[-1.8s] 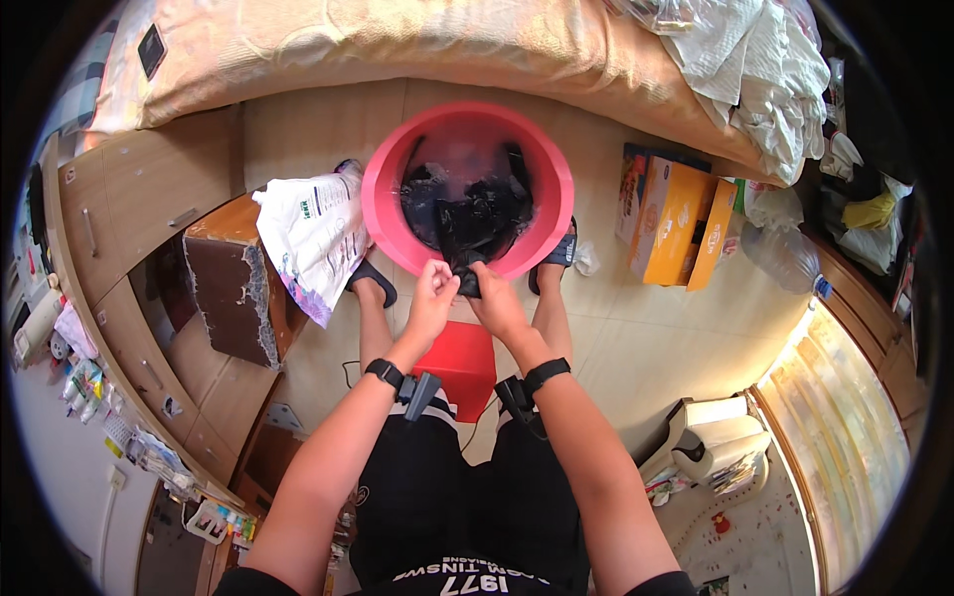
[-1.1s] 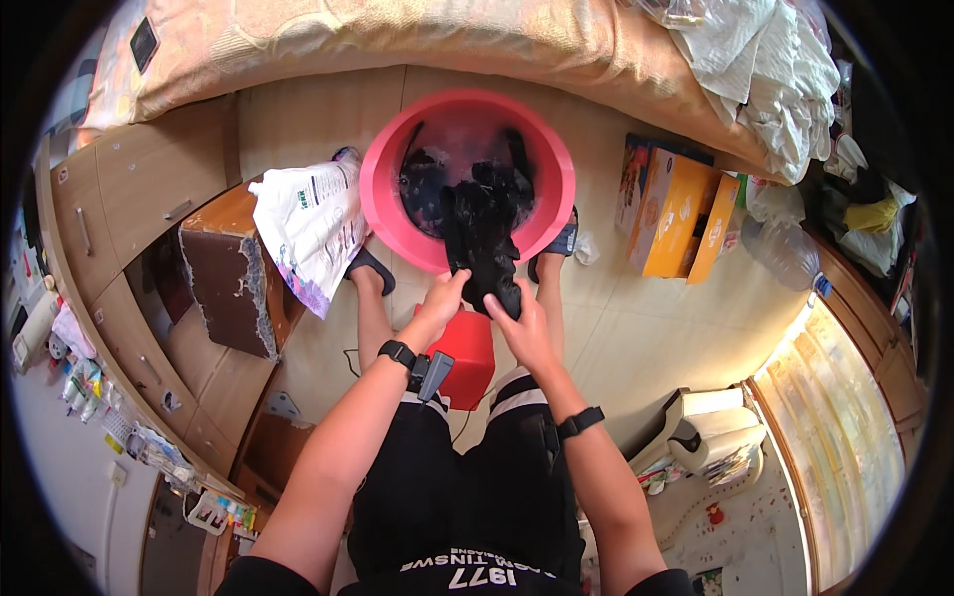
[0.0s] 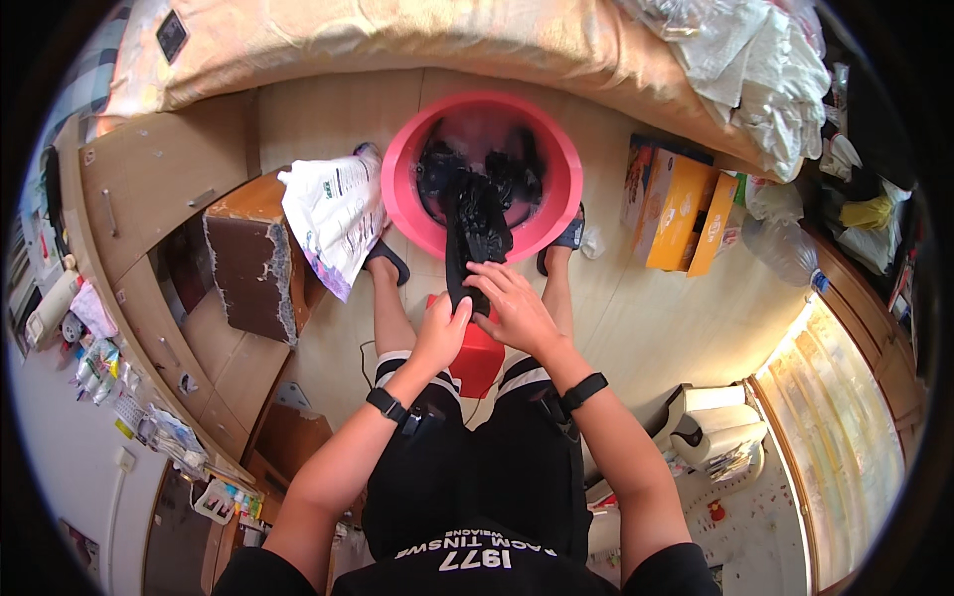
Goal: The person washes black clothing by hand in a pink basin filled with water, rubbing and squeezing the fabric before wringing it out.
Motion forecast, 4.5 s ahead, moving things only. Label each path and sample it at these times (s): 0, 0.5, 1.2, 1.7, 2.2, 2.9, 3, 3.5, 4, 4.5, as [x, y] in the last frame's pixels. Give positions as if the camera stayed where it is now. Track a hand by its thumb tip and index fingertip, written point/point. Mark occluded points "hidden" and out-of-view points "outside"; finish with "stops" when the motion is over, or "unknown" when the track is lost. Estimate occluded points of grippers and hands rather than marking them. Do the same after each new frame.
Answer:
black garment: [475, 231] [471, 296] [463, 360] [433, 370] [439, 404] [459, 322] [463, 308] [469, 363] [458, 371] [449, 368]
left hand: [467, 297]/[468, 299] [447, 350]/[452, 362] [431, 348]/[435, 354] [415, 343]/[444, 320] [431, 361]/[442, 340] [393, 354]/[411, 330] [402, 362]/[415, 342] [420, 390]/[421, 382] [412, 542]/[445, 528] [393, 555]/[409, 556]
right hand: [482, 315]/[470, 282] [498, 392]/[505, 376] [510, 477]/[517, 465] [467, 492]/[478, 472] [452, 579]/[472, 560] [511, 315]/[528, 292] [518, 284]/[529, 265] [511, 344]/[510, 317] [466, 373]/[490, 301] [505, 328]/[502, 303]

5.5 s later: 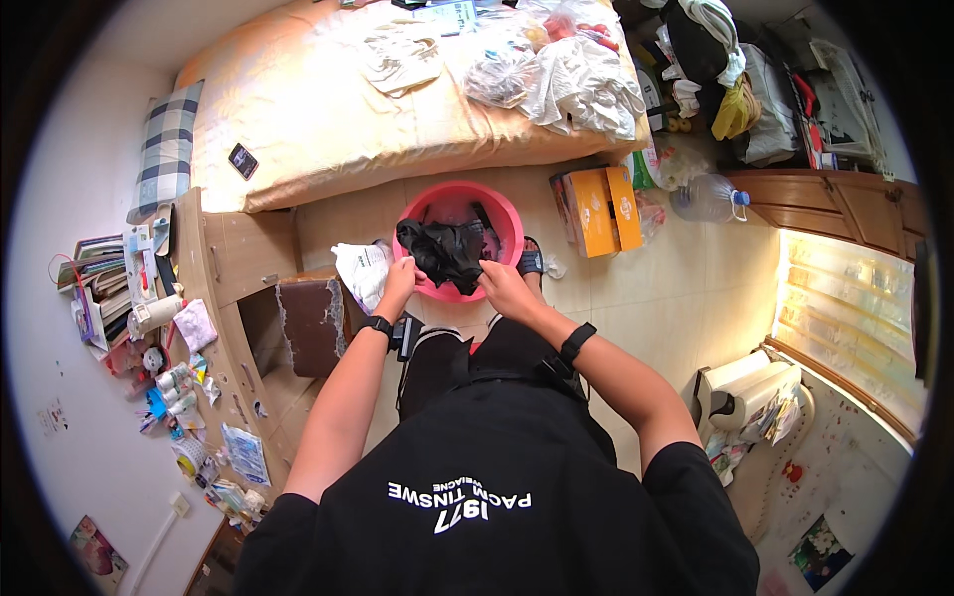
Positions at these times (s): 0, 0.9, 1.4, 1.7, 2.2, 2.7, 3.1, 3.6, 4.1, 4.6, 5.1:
black garment: [444, 252] [453, 252] [464, 251] [460, 252] [458, 249] [455, 254] [457, 258] [464, 260] [455, 246] stops
left hand: [414, 256]/[421, 266] [352, 327]/[360, 328] [322, 378]/[329, 376] [325, 392]/[331, 390] [314, 363]/[318, 360] [325, 395]/[324, 398] [343, 405]/[336, 418] [347, 405]/[340, 420] [342, 420]/[337, 441] [354, 384]/[336, 404] [431, 303]/[416, 314]
right hand: [478, 273]/[481, 273] [474, 266]/[480, 266] [483, 250]/[488, 247] [485, 242]/[487, 238] [485, 234]/[485, 228] [490, 234]/[487, 233] [494, 238]/[494, 235] [501, 238]/[500, 235] [506, 241]/[503, 237] [491, 258]/[494, 254] [469, 267]/[478, 268]

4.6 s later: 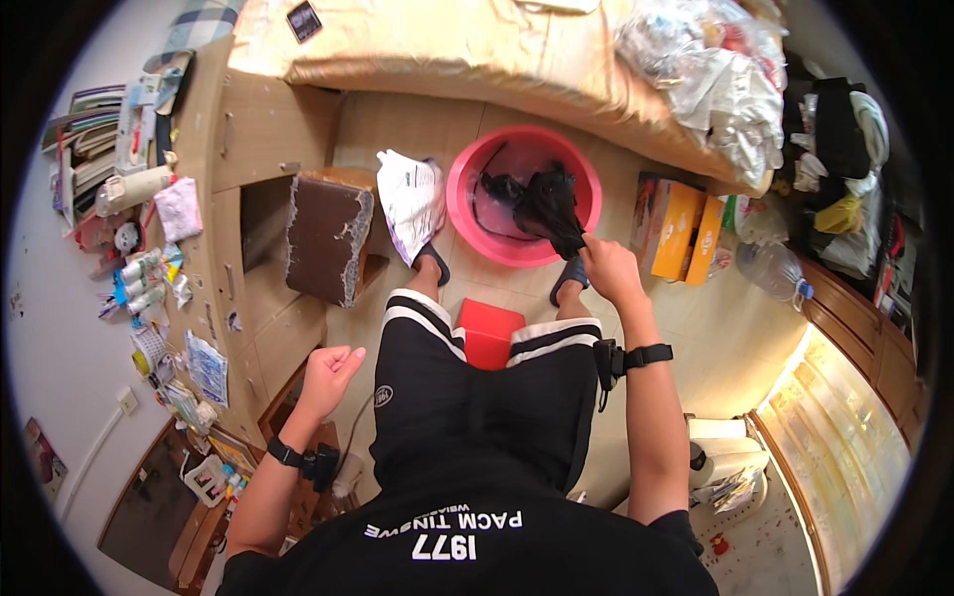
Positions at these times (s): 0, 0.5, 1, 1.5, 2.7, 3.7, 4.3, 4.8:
black garment: [543, 206] [528, 207] [534, 206] [521, 231] [520, 214] [509, 225] [504, 232] [504, 220]
left hand: [365, 351]/[334, 371] [484, 267]/[462, 274] [524, 237]/[505, 238] [528, 253]/[515, 248] [501, 214]/[506, 207] [487, 217]/[503, 212] [493, 213]/[504, 209] [487, 210]/[495, 206]
right hand: [584, 251]/[588, 247] [542, 241]/[551, 245] [538, 229]/[545, 236] [541, 220]/[547, 223] [539, 222]/[531, 222] [529, 215]/[521, 208] [506, 224]/[499, 219] [522, 218]/[508, 215]

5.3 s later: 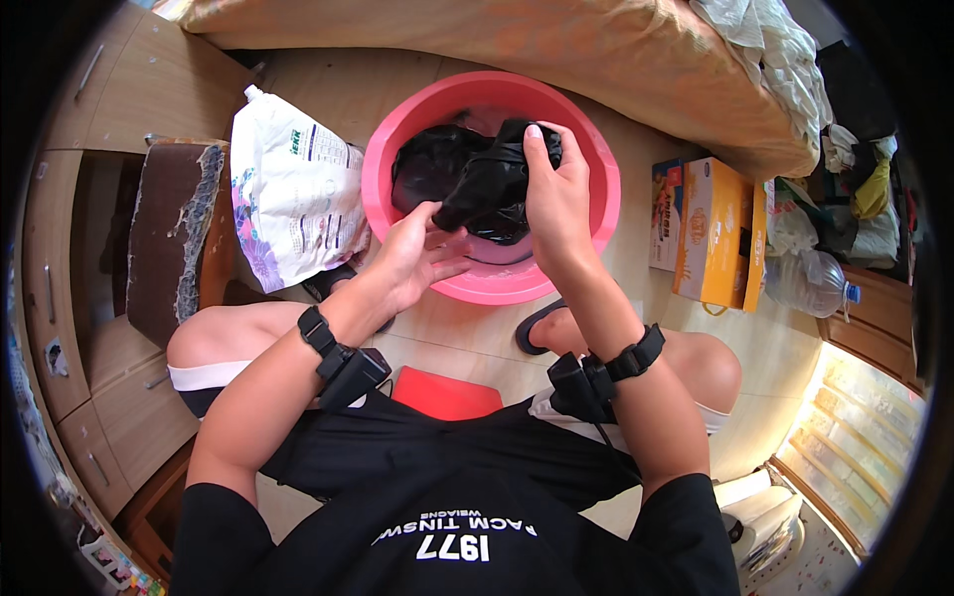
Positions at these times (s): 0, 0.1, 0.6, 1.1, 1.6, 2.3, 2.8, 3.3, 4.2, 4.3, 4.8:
black garment: [480, 182] [477, 180] [466, 184] [453, 177] [462, 177] [465, 187] stops
left hand: [436, 202]/[449, 211] [437, 203]/[435, 200] [473, 223]/[461, 171] [469, 210]/[460, 193] [472, 222]/[471, 214] [472, 237]/[475, 226] [472, 235]/[471, 228] [472, 238]/[470, 230] [480, 231]/[474, 230] stops
right hand: [531, 131]/[524, 134] [535, 126]/[530, 128] [500, 131]/[480, 141] [442, 188]/[458, 187] [453, 187]/[474, 199] [475, 167]/[495, 183] [451, 193]/[474, 209] [454, 189]/[477, 206] [470, 171]/[489, 191] [462, 180]/[481, 201] [450, 190]/[473, 205]

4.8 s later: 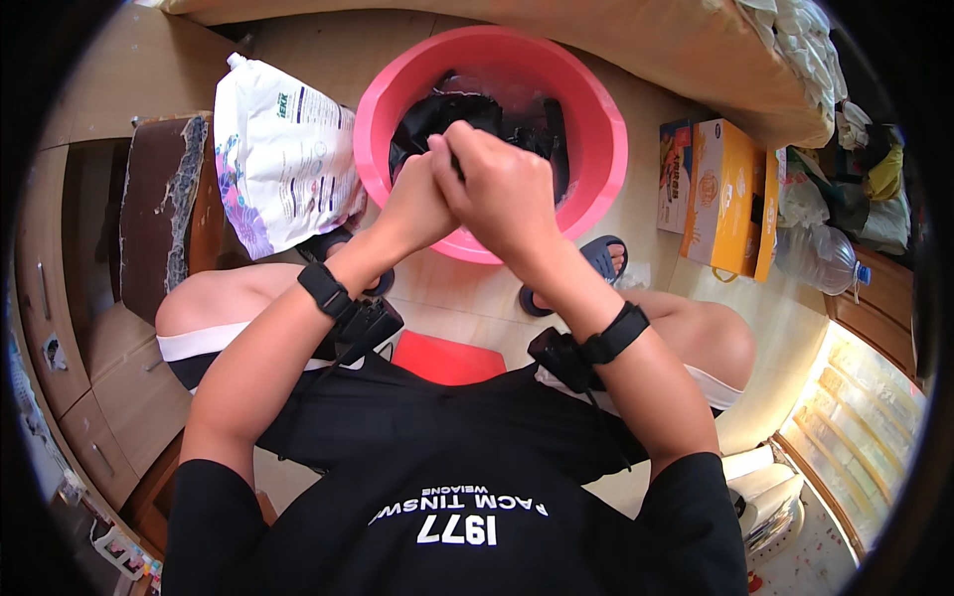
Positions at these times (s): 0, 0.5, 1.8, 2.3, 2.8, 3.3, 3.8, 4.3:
left hand: [474, 183]/[467, 182] [472, 192]/[468, 183] [469, 192]/[464, 183] [467, 170]/[462, 166] [470, 189]/[463, 190] [479, 195]/[472, 172] [464, 192]/[470, 169] [466, 177]/[460, 133]
right hand: [442, 142]/[468, 158] [465, 124]/[482, 134] [462, 140]/[469, 134] [452, 140]/[447, 119] [437, 163]/[461, 154] [464, 131]/[486, 140] [461, 137]/[484, 143] [509, 102]/[525, 112]

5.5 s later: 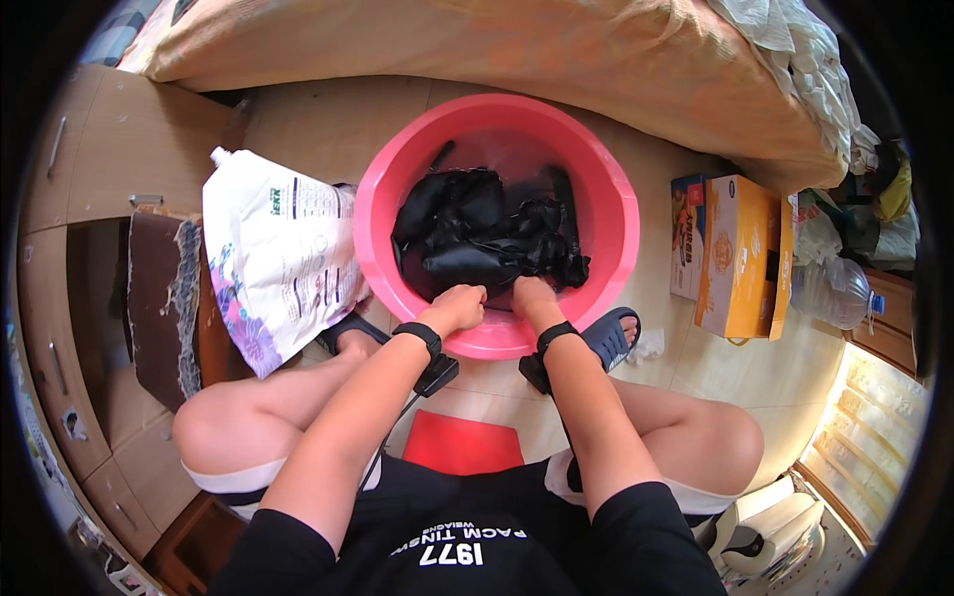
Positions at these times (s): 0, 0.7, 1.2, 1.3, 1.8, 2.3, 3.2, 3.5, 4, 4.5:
black garment: [480, 235] [484, 232] [477, 201] [477, 203] [478, 219] [477, 219] [480, 222] [481, 226] [484, 234] [487, 244]
left hand: [478, 306]/[481, 300] [484, 293]/[481, 292] [464, 245]/[457, 239] [461, 259]/[455, 243] [455, 273]/[452, 260] [467, 231]/[467, 228] [472, 279]/[470, 207] [474, 284]/[471, 214] [474, 289]/[472, 233] [465, 282]/[472, 240]
right hand: [516, 292]/[518, 289] [499, 283]/[510, 281] [503, 248]/[512, 226] [504, 264]/[512, 236] [507, 293]/[516, 282] [517, 215]/[521, 224] [505, 275]/[502, 226] [507, 277]/[503, 236] [511, 284]/[504, 248] [512, 284]/[506, 253]

